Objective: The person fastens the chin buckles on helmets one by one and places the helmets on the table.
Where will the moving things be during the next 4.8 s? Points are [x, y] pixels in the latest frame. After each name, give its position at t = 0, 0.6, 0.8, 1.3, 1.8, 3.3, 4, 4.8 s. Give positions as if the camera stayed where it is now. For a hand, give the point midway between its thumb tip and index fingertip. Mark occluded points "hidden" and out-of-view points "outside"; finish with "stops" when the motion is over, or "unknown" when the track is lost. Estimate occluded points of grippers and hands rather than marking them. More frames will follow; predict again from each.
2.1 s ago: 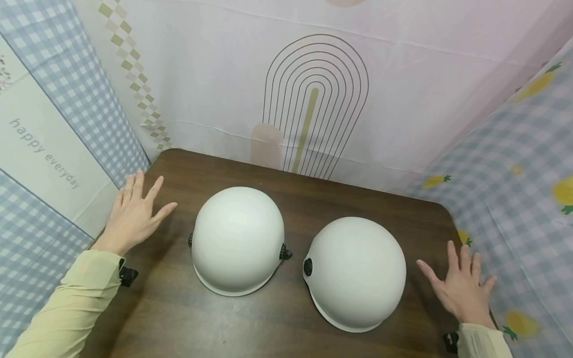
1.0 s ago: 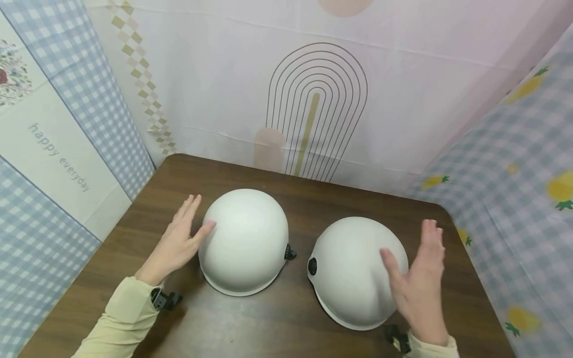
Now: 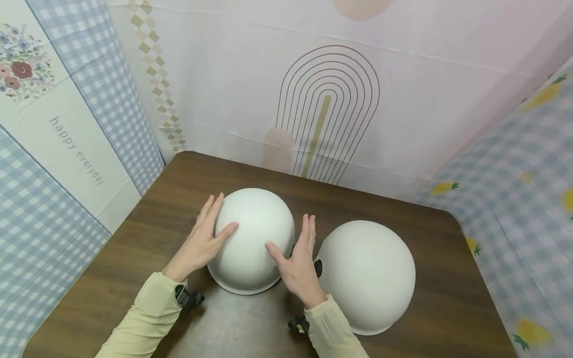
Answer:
right hand: [290, 227] [291, 226] [290, 228] [286, 228] [286, 228] [284, 217] [280, 214] [275, 212]

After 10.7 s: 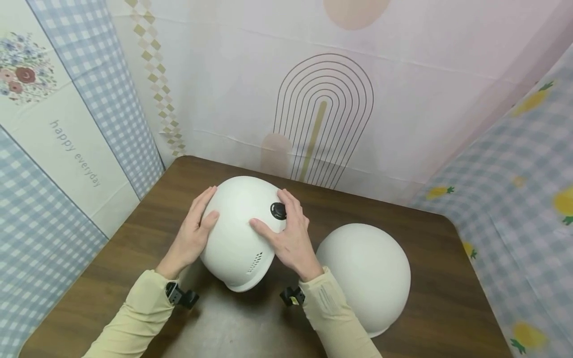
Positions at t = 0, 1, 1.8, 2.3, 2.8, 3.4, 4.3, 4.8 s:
left hand: [220, 199] [219, 199] [247, 198] [246, 197] [243, 196] [248, 201] [248, 203] [241, 202]
right hand: [267, 205] [274, 203] [274, 203] [273, 202] [273, 201] [269, 201] [279, 203] [274, 209]

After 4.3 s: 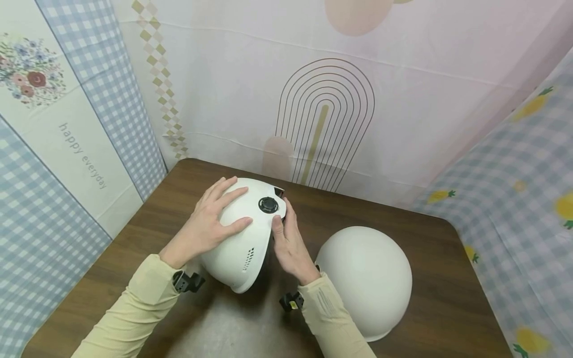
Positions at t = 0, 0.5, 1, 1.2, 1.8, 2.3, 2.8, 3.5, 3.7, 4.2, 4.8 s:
left hand: [250, 205] [243, 204] [259, 213] [258, 214] [249, 209] [238, 212] [230, 209] [216, 206] [212, 206] [205, 212] [200, 218]
right hand: [281, 205] [275, 211] [263, 219] [257, 226] [258, 228] [255, 233] [252, 237] stops

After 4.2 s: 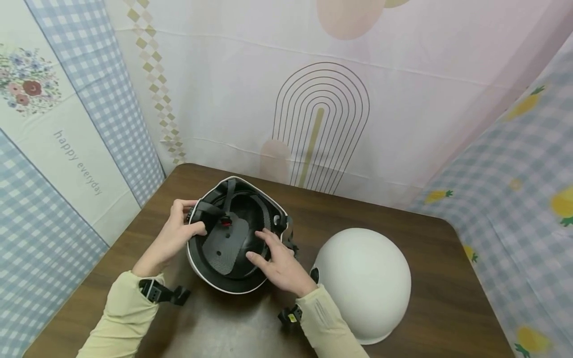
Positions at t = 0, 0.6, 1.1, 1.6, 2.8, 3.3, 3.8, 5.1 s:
white helmet with black chin strap: [236, 236] [234, 237] [234, 237] [233, 237] [232, 230] [230, 231] [228, 233] [225, 239]
left hand: [203, 216] [198, 222] [198, 226] [197, 221] [207, 221] [206, 221] [206, 221] [203, 211]
right hand: [254, 241] [252, 242] [254, 241] [261, 238] [286, 231] [286, 227] [295, 220] [411, 208]

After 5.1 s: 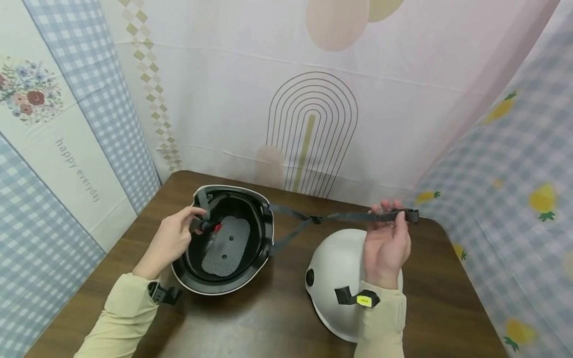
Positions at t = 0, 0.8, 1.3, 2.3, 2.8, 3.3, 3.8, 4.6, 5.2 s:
white helmet with black chin strap: [223, 240] [225, 245] [226, 245] [230, 240] [230, 240] [234, 241] [237, 234] stops
left hand: [201, 214] [195, 203] [195, 203] [199, 197] [204, 199] [208, 199] [213, 198] [199, 184] [220, 195]
right hand: [399, 206] [413, 211] [415, 213] [408, 195] [394, 195] [362, 201] [339, 204] [370, 196] [326, 203]

